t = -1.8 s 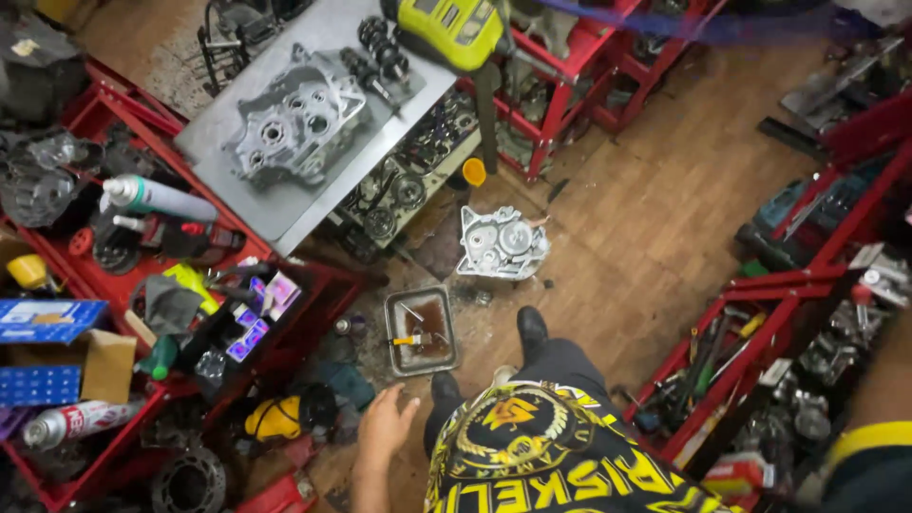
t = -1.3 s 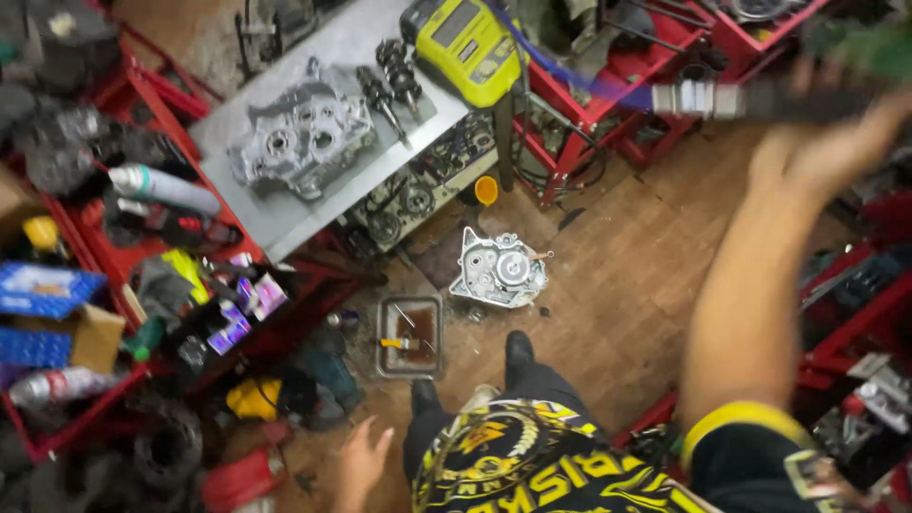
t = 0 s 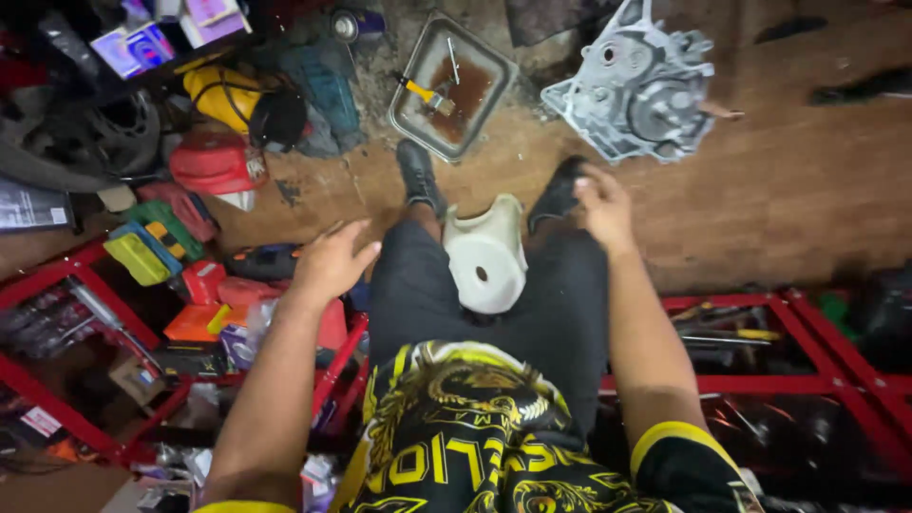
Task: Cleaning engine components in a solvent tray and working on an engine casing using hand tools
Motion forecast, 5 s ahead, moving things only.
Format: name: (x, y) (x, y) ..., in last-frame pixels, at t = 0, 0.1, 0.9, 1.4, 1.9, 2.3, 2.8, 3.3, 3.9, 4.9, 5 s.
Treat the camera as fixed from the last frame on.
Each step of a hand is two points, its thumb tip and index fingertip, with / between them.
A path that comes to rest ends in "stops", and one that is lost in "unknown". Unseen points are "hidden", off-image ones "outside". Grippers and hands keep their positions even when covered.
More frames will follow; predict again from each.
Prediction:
yellow-handled paintbrush: (426, 95) (426, 95) (426, 95) (426, 95) (444, 83) (467, 82) (434, 109) (457, 106) (440, 112) (452, 97) (450, 104)
small metal shift fork: hidden hidden (447, 87) (447, 87) (425, 112) (417, 107) (429, 114) (441, 120) hidden (445, 118) (448, 121)
left hand: (378, 246)/(370, 224) (380, 221)/(374, 200) (407, 122)/(406, 121) (430, 111)/(432, 110) (426, 115)/(425, 105) (421, 106)/(421, 100) (428, 98)/(439, 98) (431, 105)/(443, 108) (431, 108)/(440, 112) (438, 108)/(443, 103) (439, 106)/(442, 103)
right hand: (576, 186)/(584, 171) (535, 186)/(543, 168) (509, 210)/(520, 187) (437, 126)/(438, 107) (440, 71)/(448, 50) (459, 74)/(474, 49) (418, 110)/(420, 102) (441, 105)/(453, 106) (422, 107)/(432, 106) (435, 99)/(445, 95) (432, 103)/(443, 98)

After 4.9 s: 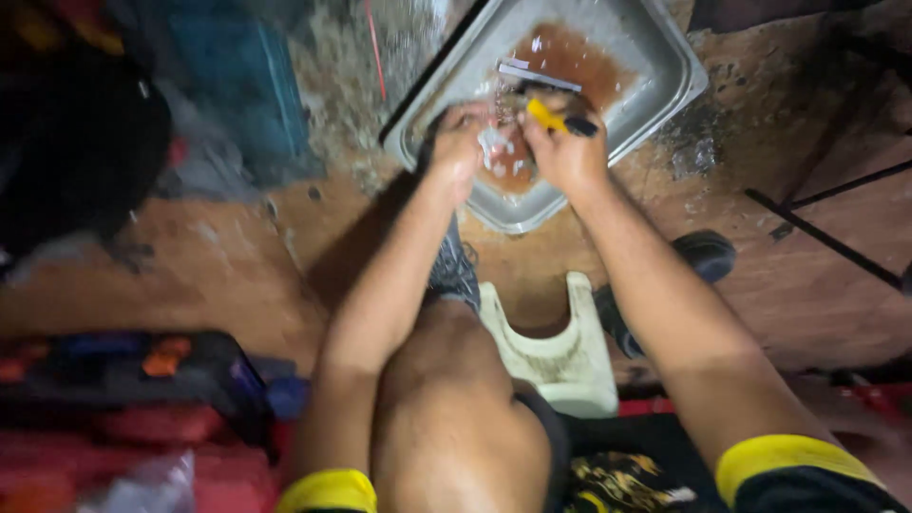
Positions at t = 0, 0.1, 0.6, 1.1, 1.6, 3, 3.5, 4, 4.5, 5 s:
yellow-handled paintbrush: (544, 115) (536, 131) (543, 119) (548, 126) (531, 127) (521, 136) (517, 150) (532, 146) (553, 131) (534, 139)
left hand: (486, 124)/(492, 114) (487, 121)/(488, 112) (486, 119)/(486, 110) (487, 130)/(487, 103) (494, 150)/(491, 116) (495, 156)/(492, 105) (491, 148)/(492, 109) (492, 155)/(505, 123) (497, 145)/(509, 110) (515, 152)/(513, 122)
right hand: (513, 119)/(536, 112) (504, 127)/(531, 118) (526, 136)/(530, 121) (523, 129)/(528, 116) (514, 129)/(515, 118) (515, 137)/(511, 121) (509, 146)/(508, 136) (525, 144)/(524, 128) (526, 132)/(528, 115) (520, 150)/(529, 134)

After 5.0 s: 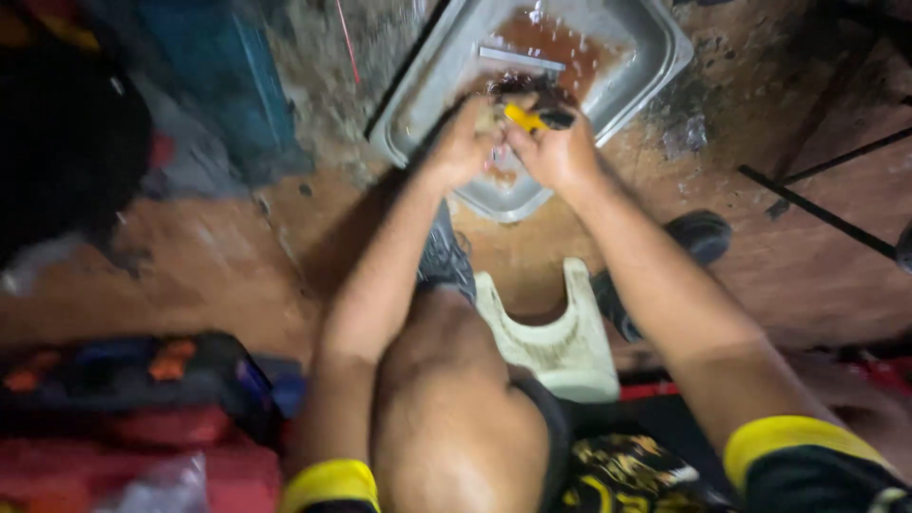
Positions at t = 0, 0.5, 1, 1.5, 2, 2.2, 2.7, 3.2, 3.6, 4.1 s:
yellow-handled paintbrush: (522, 118) (531, 122) (535, 110) (536, 110) (536, 106) (510, 133) (519, 136) (538, 107) (511, 136) (507, 123)
left hand: (504, 132)/(501, 101) (493, 133)/(495, 110) (503, 140)/(489, 96) (499, 141)/(493, 107) (487, 143)/(489, 117) (491, 136)/(492, 107) (497, 136)/(500, 106) (494, 144)/(495, 96) (498, 147)/(490, 108) (488, 140)/(482, 111)
right hand: (508, 130)/(516, 113) (517, 128)/(516, 110) (504, 114)/(525, 119) (510, 120)/(520, 110) (516, 114)/(521, 97) (499, 136)/(497, 116) (509, 130)/(509, 116) (519, 114)/(519, 102) (502, 131)/(501, 116) (500, 131)/(502, 118)

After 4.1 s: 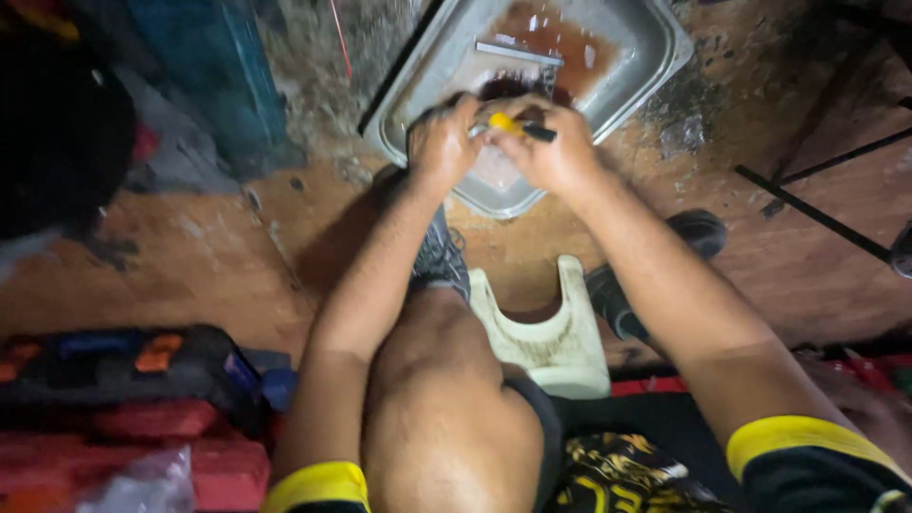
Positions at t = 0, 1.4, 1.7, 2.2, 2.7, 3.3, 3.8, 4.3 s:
yellow-handled paintbrush: (504, 124) (542, 128) (550, 101) (558, 142) (541, 128) (526, 140) (545, 115) (518, 124)
small metal shift fork: (477, 130) (482, 128) (490, 104) (505, 127) (480, 127) (464, 110) stops
left hand: (486, 141)/(479, 111) (485, 134)/(480, 103) (505, 127)/(508, 103) (517, 134)/(518, 109) (484, 126)/(487, 99) (476, 128)/(478, 90) (475, 114)/(471, 86) (472, 106)/(468, 87)
right hand: (497, 132)/(499, 119) (521, 130)/(520, 109) (529, 107)/(529, 84) (540, 136)/(544, 119) (526, 127)/(535, 108) (506, 135)/(505, 116) (522, 121)/(528, 111) (503, 128)/(500, 114)

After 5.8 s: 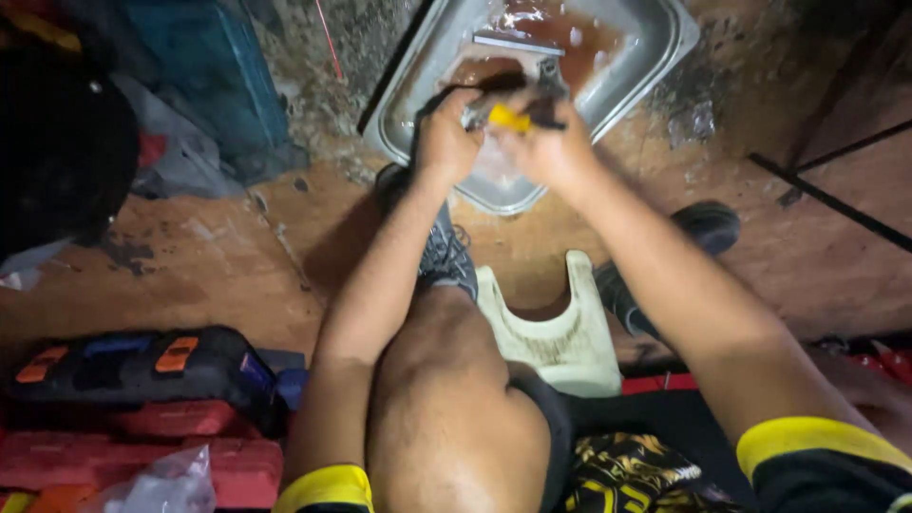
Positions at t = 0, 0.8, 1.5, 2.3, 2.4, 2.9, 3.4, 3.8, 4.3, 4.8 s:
yellow-handled paintbrush: (509, 120) (503, 118) (551, 104) (543, 111) (520, 122) (526, 116) (538, 108) (546, 92) (535, 79) (500, 135)
small metal shift fork: (472, 115) (473, 108) (486, 119) (485, 105) (485, 104) (486, 100) (486, 95) (478, 91) (472, 105) (478, 94)
left hand: (475, 121)/(481, 85) (492, 124)/(480, 94) (490, 129)/(495, 87) (491, 124)/(491, 74) (488, 127)/(498, 71) (504, 145)/(508, 84) (485, 113)/(493, 84) (480, 100)/(478, 70) (471, 86)/(479, 74) (464, 78)/(474, 72)
right hand: (503, 114)/(507, 98) (492, 119)/(486, 101) (539, 103)/(538, 79) (518, 116)/(523, 94) (507, 121)/(507, 102) (515, 121)/(515, 101) (515, 113)/(517, 90) (531, 99)/(533, 78) (519, 88)/(519, 80) (482, 128)/(488, 123)

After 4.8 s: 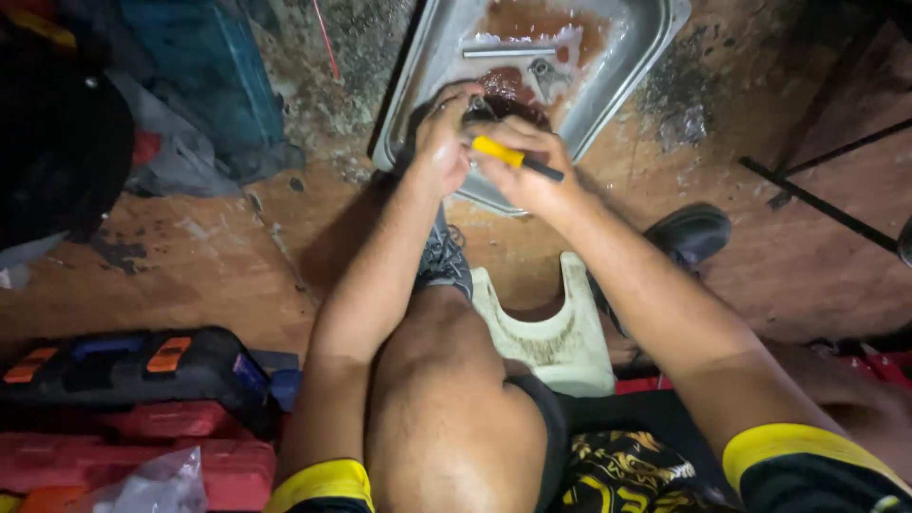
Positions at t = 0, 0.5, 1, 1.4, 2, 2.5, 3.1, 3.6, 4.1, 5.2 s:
yellow-handled paintbrush: (496, 151) (510, 134) (517, 123) (495, 145) (496, 142) (501, 142) (503, 148) (512, 122) (501, 139) (533, 116)
small metal shift fork: (475, 113) (470, 124) hidden hidden hidden hidden hidden (472, 116) (469, 137) (481, 130)
left hand: (461, 97)/(470, 91) (461, 96)/(478, 96) (487, 146)/(482, 102) (495, 145)/(485, 92) (482, 152)/(487, 101) (488, 149)/(482, 118) (473, 145)/(478, 121) (499, 140)/(485, 118) (501, 156)/(494, 114) (495, 139)/(501, 119)
right hand: (478, 144)/(483, 140) (495, 140)/(494, 129) (496, 135)/(503, 124) (491, 144)/(485, 132) (485, 147)/(487, 138) (496, 149)/(501, 140) (486, 151)/(482, 136) (495, 131)/(502, 119) (491, 148)/(496, 139) (520, 123)/(519, 103)

